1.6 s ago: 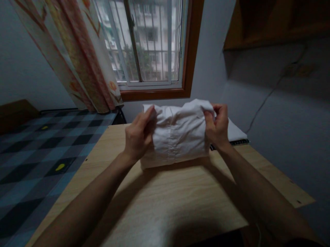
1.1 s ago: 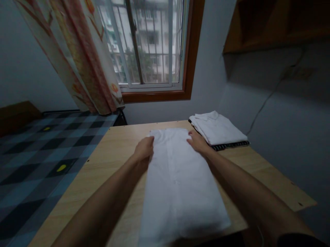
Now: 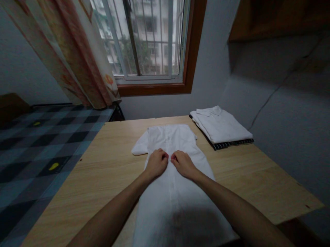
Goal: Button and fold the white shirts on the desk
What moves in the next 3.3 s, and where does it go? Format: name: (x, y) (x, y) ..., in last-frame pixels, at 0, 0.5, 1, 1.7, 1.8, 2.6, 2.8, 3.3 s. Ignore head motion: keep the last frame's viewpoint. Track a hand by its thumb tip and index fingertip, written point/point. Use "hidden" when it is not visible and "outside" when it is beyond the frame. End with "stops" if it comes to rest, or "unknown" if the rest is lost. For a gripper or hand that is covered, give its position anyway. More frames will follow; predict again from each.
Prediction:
white button-up shirt: (175, 182) (176, 182) (176, 182) (176, 181) (176, 181) (173, 153) stops
left hand: (165, 158)/(168, 160) (170, 156)/(169, 159) (171, 154)/(172, 157) (169, 155)/(170, 155) (165, 151)/(166, 151) (168, 157)/(167, 153) (168, 158)/(168, 157) (171, 157)/(169, 157)
right hand: (173, 159)/(172, 161) (173, 156)/(173, 158) (174, 155)/(173, 158) (176, 153)/(175, 156) (178, 149)/(177, 153) (172, 158)/(171, 159) (173, 157)/(172, 157) (174, 156)/(174, 157)

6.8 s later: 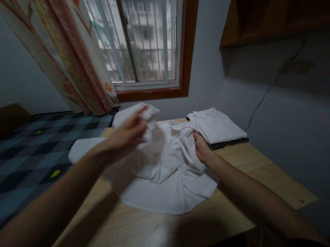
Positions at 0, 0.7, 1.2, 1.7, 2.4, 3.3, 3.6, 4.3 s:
white button-up shirt: (157, 163) (152, 160) (114, 142) (113, 138) (113, 143) stops
white button-up shirt: (217, 126) (217, 126) (217, 126) (217, 125) (177, 173) stops
left hand: (140, 119)/(140, 104) (164, 192)/(161, 157) (113, 154)/(120, 144) (107, 150)/(111, 140) (169, 183)/(169, 166) (172, 148)/(172, 147) (173, 146)/(172, 147) (175, 146)/(172, 148)
right hand: (185, 133)/(181, 134) (161, 174)/(153, 164) unknown

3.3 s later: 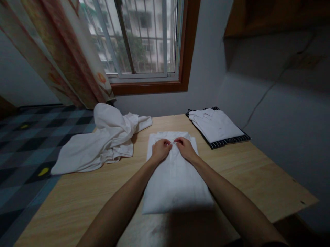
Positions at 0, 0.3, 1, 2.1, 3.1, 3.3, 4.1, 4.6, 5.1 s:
white button-up shirt: (175, 173) (176, 172) (175, 173) (174, 173) (174, 173) (174, 173) (174, 172) (174, 169) (169, 156)
left hand: (170, 146)/(170, 145) (172, 144)/(170, 145) (173, 144)/(170, 146) (171, 147)/(173, 146) (172, 148)/(169, 148) (172, 148)/(170, 149) (171, 149)/(170, 149) (165, 142)/(163, 143) (161, 138)/(163, 135)
right hand: (178, 143)/(175, 142) (178, 144)/(174, 144) (175, 144)/(175, 145) (174, 146)/(174, 147) (176, 147)/(176, 148) (177, 147)/(176, 148) (176, 146)/(174, 147) (184, 138)/(182, 139) (170, 153)/(169, 150)

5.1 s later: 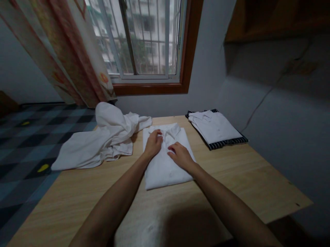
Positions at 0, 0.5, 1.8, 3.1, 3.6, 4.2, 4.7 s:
white button-up shirt: (168, 155) (167, 156) (167, 155) (168, 143) stops
left hand: (160, 138)/(162, 135) (163, 152)/(164, 151) (167, 150)/(166, 151) (171, 161)/(168, 160) (170, 159)/(167, 160) (172, 157)/(169, 159) (171, 157)/(169, 159)
right hand: (168, 153)/(168, 150) (168, 151)/(168, 152) (169, 148)/(168, 150) (173, 154)/(173, 154) (172, 160)/(173, 161) (174, 157)/(174, 160) (176, 157)/(175, 160)

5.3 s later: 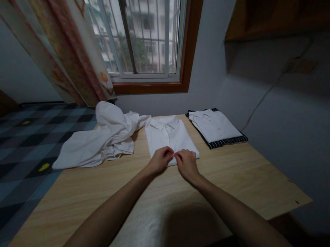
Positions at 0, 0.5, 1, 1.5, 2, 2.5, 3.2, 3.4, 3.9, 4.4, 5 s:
white button-up shirt: (170, 139) (168, 139) (169, 138) (187, 116) (178, 172) (178, 173) (178, 172) (179, 173) (178, 173) (179, 173) (178, 170)
left hand: (174, 157)/(174, 156) (170, 165)/(175, 151) (161, 157)/(151, 144) (157, 114)/(147, 82) (165, 155)/(163, 145) (168, 161)/(165, 150) (170, 154)/(172, 154) (172, 153)/(172, 155) (172, 152)/(172, 155) (172, 154)/(174, 154) (171, 150)/(171, 151)
right hand: (176, 156)/(174, 158) (188, 149)/(188, 144) (188, 146)/(187, 146) (223, 86)/(223, 77) (189, 143)/(188, 138) (173, 154)/(173, 154) (176, 155)/(176, 156) (176, 154)/(176, 156) (177, 153)/(177, 155) (176, 153)/(175, 155) (186, 141)/(184, 144)

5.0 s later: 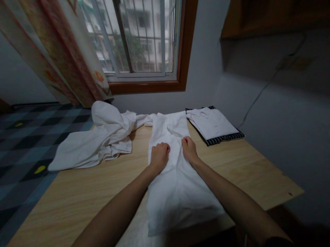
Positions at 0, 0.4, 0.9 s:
white button-up shirt: (176, 168) (173, 159) (172, 159)
left hand: (169, 149)/(169, 150) (167, 144)/(168, 142) (168, 165)/(170, 163)
right hand: (183, 139)/(182, 142) (176, 156)/(175, 157) (174, 166)/(174, 167)

